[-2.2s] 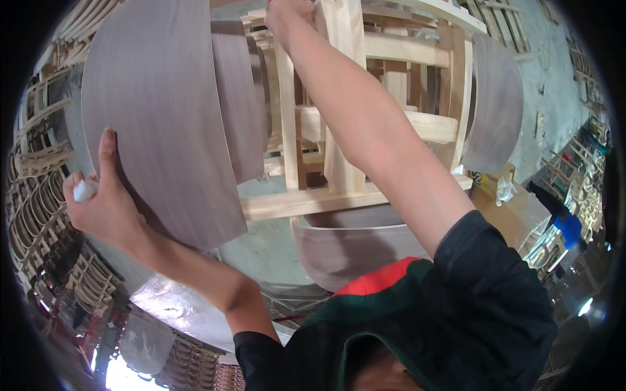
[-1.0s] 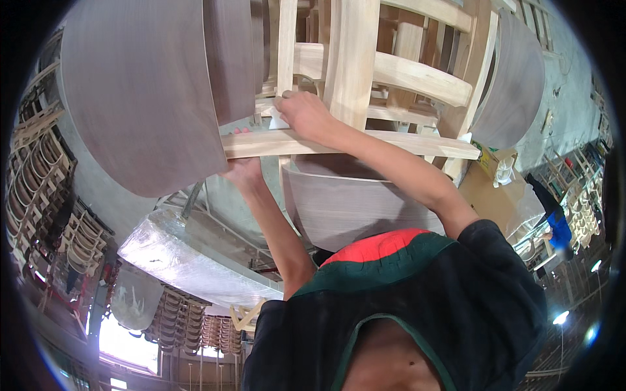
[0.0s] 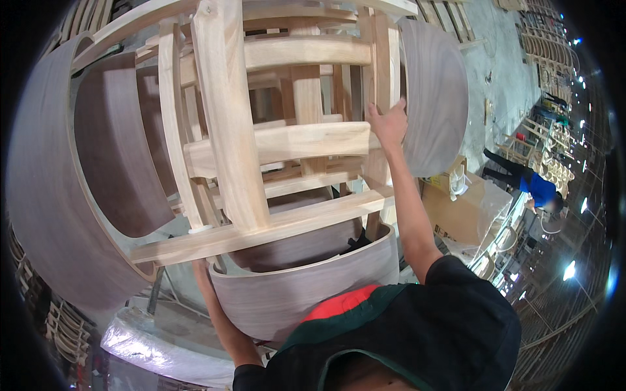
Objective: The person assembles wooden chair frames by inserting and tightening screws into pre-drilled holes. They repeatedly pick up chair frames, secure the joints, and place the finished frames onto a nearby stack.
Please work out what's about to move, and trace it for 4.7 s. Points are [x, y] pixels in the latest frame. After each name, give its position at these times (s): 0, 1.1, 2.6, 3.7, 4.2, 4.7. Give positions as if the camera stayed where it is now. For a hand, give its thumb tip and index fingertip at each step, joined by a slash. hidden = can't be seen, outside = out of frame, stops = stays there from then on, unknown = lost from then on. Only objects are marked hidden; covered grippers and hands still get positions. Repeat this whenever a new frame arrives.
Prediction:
wooden chair back frame with curved backrest: [220, 137] [224, 142] [206, 132] [229, 156] [244, 125] [244, 125]
left hand: [194, 243]/[199, 233] [199, 242]/[203, 233] [195, 250]/[199, 243] [209, 234]/[203, 220] [206, 258]/[211, 249] [317, 250]/[314, 244]
right hand: [376, 105]/[397, 102] [381, 102]/[397, 100] [379, 100]/[391, 97] [382, 95]/[395, 93] [406, 231]/[415, 218] [394, 318]/[395, 316]

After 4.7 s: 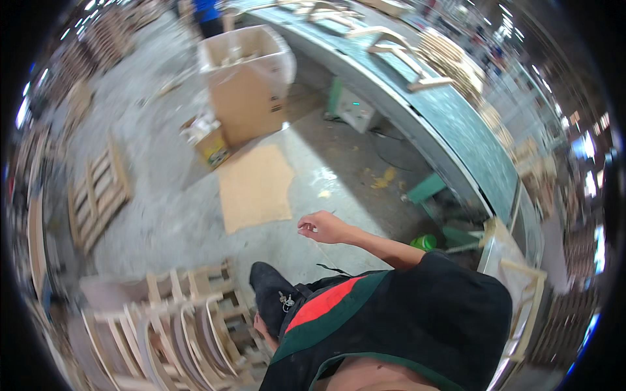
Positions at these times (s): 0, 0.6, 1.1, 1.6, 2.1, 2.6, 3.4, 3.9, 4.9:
wooden chair back frame with curved backrest: [403, 57] [403, 57] [422, 62] [430, 39] [452, 51] [454, 59] [393, 93] [453, 319] outside
left hand: [255, 312]/[256, 310] [309, 141]/[309, 142] [357, 101]/[352, 103] [374, 35]/[364, 34] [430, 12]/[425, 11] [428, 21]/[436, 31] [408, 188]/[394, 165] [489, 296]/[466, 299] [500, 365]/[490, 369]
right hand: [303, 229]/[302, 224] [411, 94]/[411, 95] [421, 70]/[423, 68] [472, 35]/[471, 36] [510, 87]/[510, 91] [514, 103]/[508, 104] [367, 18]/[350, 31] [282, 358]/[304, 342] outside

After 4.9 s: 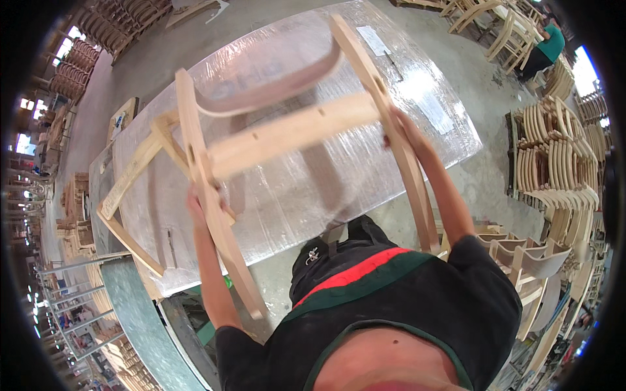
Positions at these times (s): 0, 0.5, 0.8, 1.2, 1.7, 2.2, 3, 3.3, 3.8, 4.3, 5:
wooden chair back frame with curved backrest: [293, 135] [280, 98] [273, 108] stops
light wooden chair front frame with handwriting: [137, 181] [137, 181] [137, 181] [137, 181] [240, 23] [288, 51] [264, 86] [265, 109] [213, 103] [269, 99] [269, 99]
long thin metal screw tool: [171, 247] [171, 247] [171, 247] [171, 247] [171, 247] [171, 247] [171, 247] [171, 247] [174, 250] [265, 165] [360, 34]
left hand: [195, 185]/[213, 184] [225, 176]/[222, 167] [218, 139]/[220, 129] [102, 190]/[100, 171] [96, 70]/[108, 30] [233, 4]/outside [177, 101]/[166, 107] [188, 117]/[181, 116] [179, 251]/[177, 251] [257, 154]/[257, 150] [285, 69]/[284, 62]
right hand: [393, 110]/[383, 127] [380, 159]/[391, 150] [386, 202]/[408, 191] [425, 161]/[436, 154] [347, 73]/[349, 56] [363, 19]/[362, 18] [349, 22]/[345, 21] [375, 29]/[371, 21] [360, 18]/[359, 15] [306, 87]/[300, 76] [371, 21]/[367, 18]

